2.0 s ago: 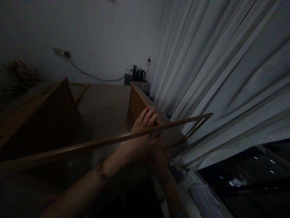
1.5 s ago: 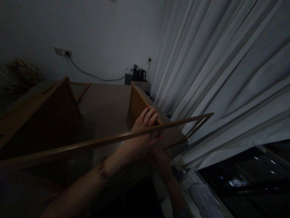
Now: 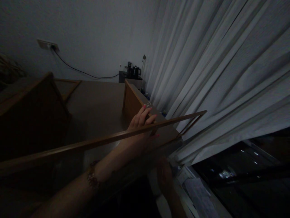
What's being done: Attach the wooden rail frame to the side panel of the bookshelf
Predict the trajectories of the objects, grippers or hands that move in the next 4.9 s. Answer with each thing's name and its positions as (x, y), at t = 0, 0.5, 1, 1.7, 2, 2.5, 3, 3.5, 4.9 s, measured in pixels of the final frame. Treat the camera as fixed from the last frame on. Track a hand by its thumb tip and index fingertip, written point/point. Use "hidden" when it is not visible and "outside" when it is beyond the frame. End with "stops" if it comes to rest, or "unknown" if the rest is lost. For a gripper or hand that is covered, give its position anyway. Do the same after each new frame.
right hand: (158, 164)/(152, 166) (153, 164)/(148, 165) (146, 166)/(141, 169) (143, 168)/(139, 169) (143, 168)/(139, 168) (139, 171)/(138, 170) (146, 168)/(142, 169) (146, 167)/(144, 169) (141, 174)/(137, 169)

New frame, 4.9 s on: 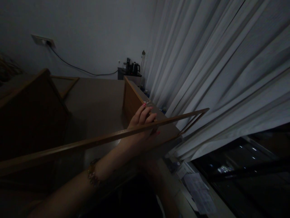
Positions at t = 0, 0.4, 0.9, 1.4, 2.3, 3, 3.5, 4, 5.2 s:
right hand: (142, 170)/(138, 166) (140, 169)/(137, 165) (150, 162)/(147, 159) (146, 167)/(146, 168) (146, 162)/(144, 160) (141, 169)/(138, 160) (144, 165)/(140, 161) (148, 163)/(146, 159) (144, 163)/(140, 164)

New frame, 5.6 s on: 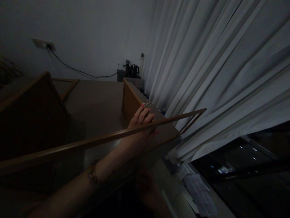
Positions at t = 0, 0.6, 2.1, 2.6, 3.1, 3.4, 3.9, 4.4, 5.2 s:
left hand: (157, 132)/(154, 118) (157, 132)/(154, 118) (156, 132)/(154, 118) (149, 146)/(137, 120) (144, 154)/(135, 149) (140, 157)/(133, 147) (137, 183)/(144, 173) (127, 187)/(136, 182) (128, 187)/(135, 186)
right hand: (143, 168)/(142, 168) (144, 168)/(143, 168) (145, 169)/(144, 166) (153, 164)/(150, 168) (162, 158)/(159, 160) (156, 164)/(155, 169) (141, 181)/(137, 183) (142, 158)/(144, 157) (142, 158)/(142, 159)

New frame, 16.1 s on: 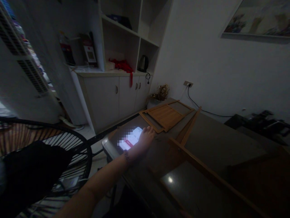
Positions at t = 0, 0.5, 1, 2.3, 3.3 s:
partly assembled wooden bookshelf (rail frame and panels): (208, 173) (208, 173) (208, 173) (208, 173) outside
left hand: (152, 137)/(155, 134) (152, 167)/(156, 169) outside outside unknown

